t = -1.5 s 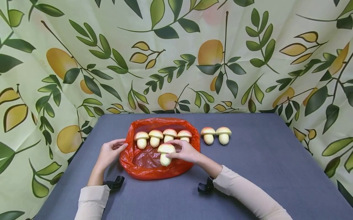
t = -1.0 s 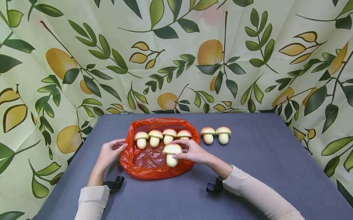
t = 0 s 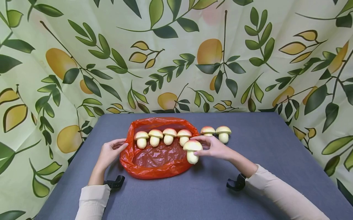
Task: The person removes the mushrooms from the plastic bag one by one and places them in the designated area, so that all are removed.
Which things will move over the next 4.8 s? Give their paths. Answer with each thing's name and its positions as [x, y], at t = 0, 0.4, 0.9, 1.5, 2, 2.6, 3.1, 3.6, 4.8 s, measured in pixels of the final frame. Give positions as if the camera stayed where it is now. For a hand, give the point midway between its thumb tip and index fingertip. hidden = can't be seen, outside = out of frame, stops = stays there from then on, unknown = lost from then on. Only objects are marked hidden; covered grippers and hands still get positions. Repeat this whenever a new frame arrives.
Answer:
red-capped toy mushroom: [192, 151] [202, 149] [213, 146] [223, 142] [230, 139] [238, 134] [240, 132] [241, 133] [239, 134]
right hand: [194, 148] [204, 145] [215, 143] [226, 139] [232, 135] [240, 131] stops

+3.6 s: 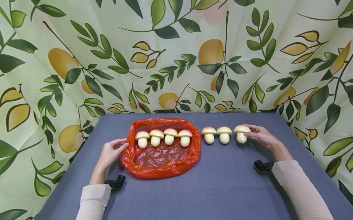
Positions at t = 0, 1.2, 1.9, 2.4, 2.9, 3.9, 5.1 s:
right hand: [246, 131] [243, 131] [242, 130] [243, 129] [249, 125] [242, 125] [222, 136]

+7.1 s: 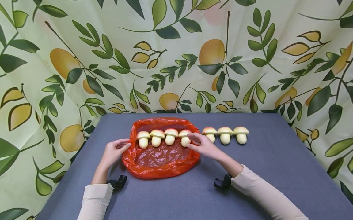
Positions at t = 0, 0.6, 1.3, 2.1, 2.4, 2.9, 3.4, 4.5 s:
red-capped toy mushroom: [185, 137] [185, 138] [175, 145] [170, 151] [170, 151] [170, 151] [170, 151] [172, 148]
right hand: [189, 141] [184, 137] [181, 146] [173, 148] [171, 148] [170, 148] [171, 148] [173, 144]

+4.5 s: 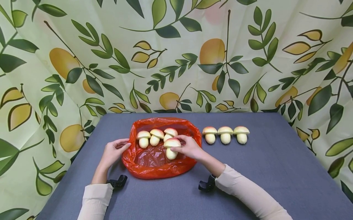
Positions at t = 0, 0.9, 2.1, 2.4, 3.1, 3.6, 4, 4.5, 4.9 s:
red-capped toy mushroom: [172, 148] [183, 152] [201, 155] [206, 155] [211, 155] [212, 154] stops
right hand: [173, 144] [184, 148] [203, 152] [209, 151] [213, 151] [215, 151] stops

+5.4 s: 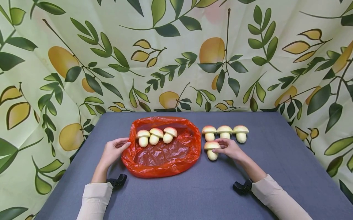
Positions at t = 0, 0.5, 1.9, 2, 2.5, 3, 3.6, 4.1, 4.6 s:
right hand: [215, 147] [215, 147] [213, 144] [210, 145] [199, 150] [190, 151] [180, 147] [174, 145] [171, 144]

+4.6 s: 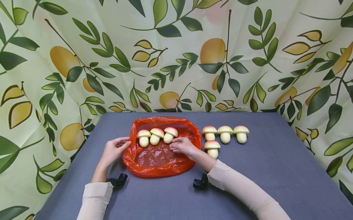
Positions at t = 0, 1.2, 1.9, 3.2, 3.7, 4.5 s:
red-capped toy mushroom: [169, 135] [169, 136] [166, 139] [167, 140] [167, 140] [170, 142]
right hand: [172, 144] [174, 136] [170, 139] [170, 138] [171, 138] [174, 140]

